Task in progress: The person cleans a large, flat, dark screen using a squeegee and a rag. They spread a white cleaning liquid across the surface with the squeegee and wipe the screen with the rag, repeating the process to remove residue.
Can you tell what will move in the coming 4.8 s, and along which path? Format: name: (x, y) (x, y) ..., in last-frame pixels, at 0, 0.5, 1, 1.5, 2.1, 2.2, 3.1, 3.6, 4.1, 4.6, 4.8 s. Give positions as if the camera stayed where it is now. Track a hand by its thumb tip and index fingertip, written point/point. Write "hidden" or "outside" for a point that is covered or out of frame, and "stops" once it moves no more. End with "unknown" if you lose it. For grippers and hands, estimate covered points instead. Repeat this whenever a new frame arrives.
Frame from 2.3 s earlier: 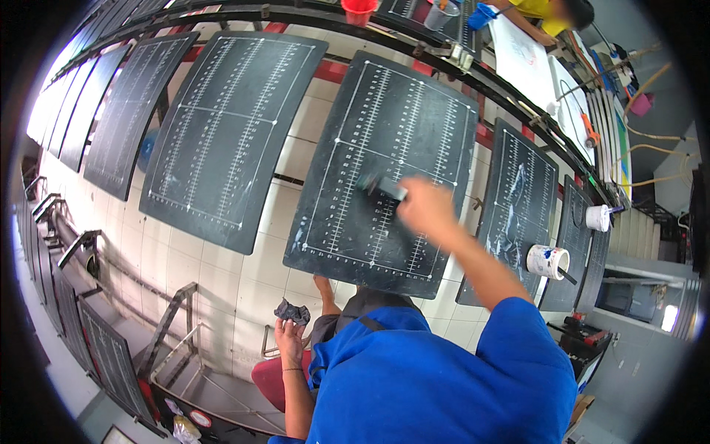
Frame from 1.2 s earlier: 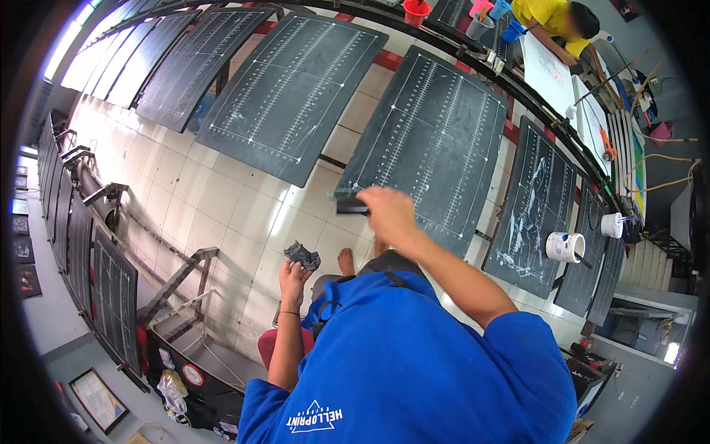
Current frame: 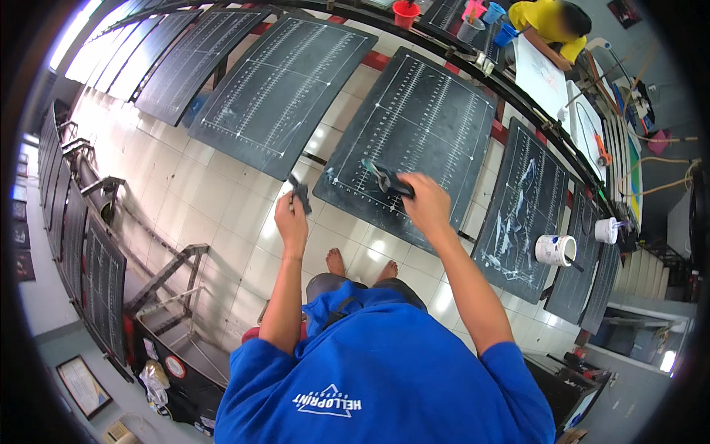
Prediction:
black squeegee with green blade: (388, 180) (358, 211) (487, 250) (498, 259) (516, 266) (516, 273) (519, 246) (392, 191) (487, 244) (504, 247) (499, 234)
dark grey rag: (300, 193) (290, 263) (304, 190) (367, 231) (451, 255) (452, 254) (422, 242) (378, 277) (320, 287) (322, 161) (329, 138)
left hand: (295, 197)/(294, 191) (285, 267)/(287, 262) (302, 190)/(302, 189) (376, 233)/(370, 234) (434, 274)/(442, 266) (437, 267)/(444, 262) (426, 255)/(427, 250) (380, 289)/(379, 285) (321, 292)/(317, 290) (315, 165)/(312, 162) (326, 140)/(323, 138)
right hand: (407, 196)/(403, 179) (374, 215)/(361, 212) (498, 264)/(497, 248) (509, 273)/(508, 257) (520, 285)/(522, 270) (518, 292)/(522, 278) (521, 262)/(527, 245) (400, 190)/(398, 190) (500, 256)/(499, 242) (505, 268)/(508, 260) (498, 254)/(502, 247)

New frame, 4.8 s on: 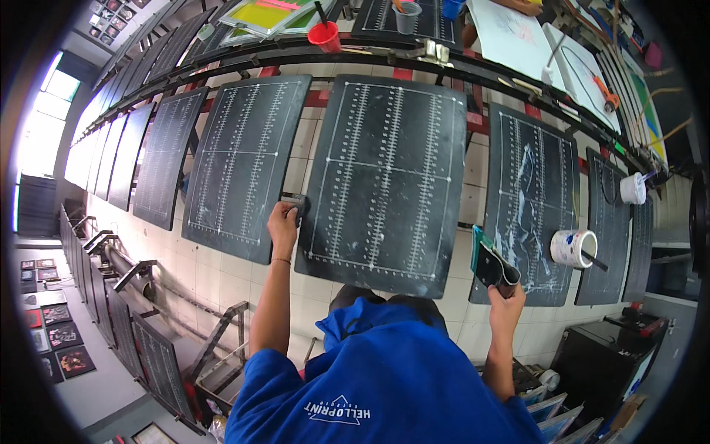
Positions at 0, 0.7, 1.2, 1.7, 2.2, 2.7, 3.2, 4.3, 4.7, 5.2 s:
black squeegee with green blade: (491, 263) (471, 251) (441, 89) (434, 230) (481, 294) (529, 360) (544, 345) (541, 348) (534, 330) (526, 294)
dark grey rag: (296, 206) (336, 85) (303, 190) (322, 173) (362, 138) (468, 99) (455, 149) (278, 297) (340, 268) (385, 302)
left hand: (294, 210)/(291, 208) (335, 89)/(331, 88) (295, 194)/(296, 192) (313, 174)/(316, 166) (358, 146)/(359, 139) (461, 100)/(462, 99) (449, 150)/(450, 149) (277, 292)/(277, 291) (335, 269)/(333, 269) (387, 306)/(384, 303)
right hand: (493, 287)/(497, 277) (469, 270)/(479, 260) (465, 103)/(459, 90) (450, 252)/(445, 234) (480, 318)/(488, 302) (527, 376)/(533, 367) (542, 360)/(545, 355) (537, 358)/(542, 347) (531, 339)/(537, 327) (527, 305)/(529, 290)

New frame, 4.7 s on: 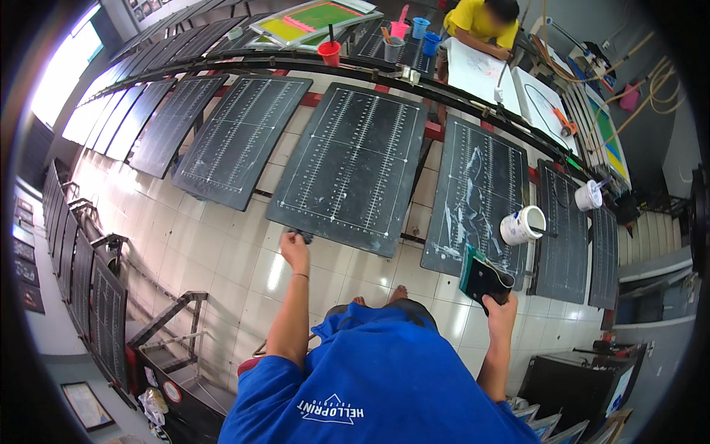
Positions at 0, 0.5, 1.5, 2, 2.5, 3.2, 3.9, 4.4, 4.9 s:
black squeegee with green blade: (485, 279) (471, 242) (323, 203) (418, 252) (537, 281) (511, 273) stops
dark grey rag: (303, 235) (340, 273) (309, 297) (338, 310) (358, 297) (367, 298) (411, 338) (407, 331) (388, 339)
white plastic tub with black stirrer: (522, 225) (522, 225) (522, 225) (522, 225) (522, 225) (522, 225) (522, 223) (568, 226) (611, 274)
left hand: (298, 235)/(296, 236) (341, 277)/(339, 274) (308, 298)/(306, 298) (337, 310)/(334, 309) (355, 296)/(354, 296) (365, 295)/(363, 294) (408, 337)/(406, 338) (405, 330)/(404, 330) (386, 335)/(384, 335)
right hand: (485, 296)/(489, 285) (476, 261)/(476, 248) (339, 201)/(328, 201) (440, 256)/(428, 244) (534, 291)/(534, 285) (518, 277)/(508, 289) (507, 249)/(522, 208) (548, 243)/(560, 228) (596, 276)/(607, 290)

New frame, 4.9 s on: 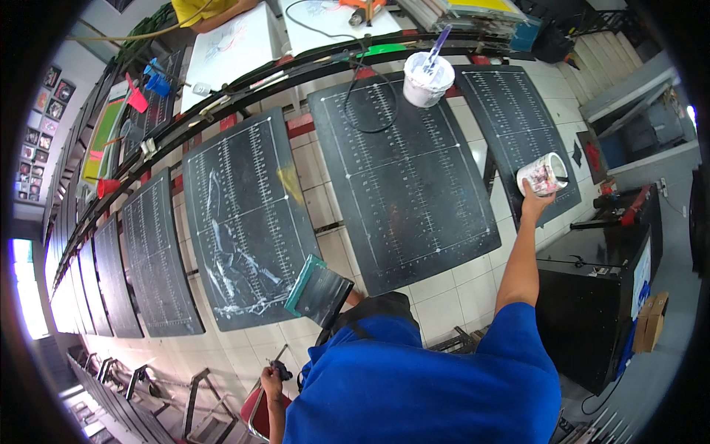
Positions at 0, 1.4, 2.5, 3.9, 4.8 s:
black squeegee with green blade: (319, 292) (245, 300) (214, 215) (239, 166) (270, 272)
dark grey rag: (281, 370) (231, 354) (249, 351) (264, 379) (234, 369)
left hand: (277, 368)/(276, 368) (229, 356)/(229, 354) (246, 353)/(246, 351) (260, 377)/(260, 376) (232, 372)/(233, 370)
right hand: (525, 180)/(556, 188) (264, 312)/(256, 295) (232, 218)/(219, 207) (254, 160)/(247, 151) (293, 272)/(276, 258)

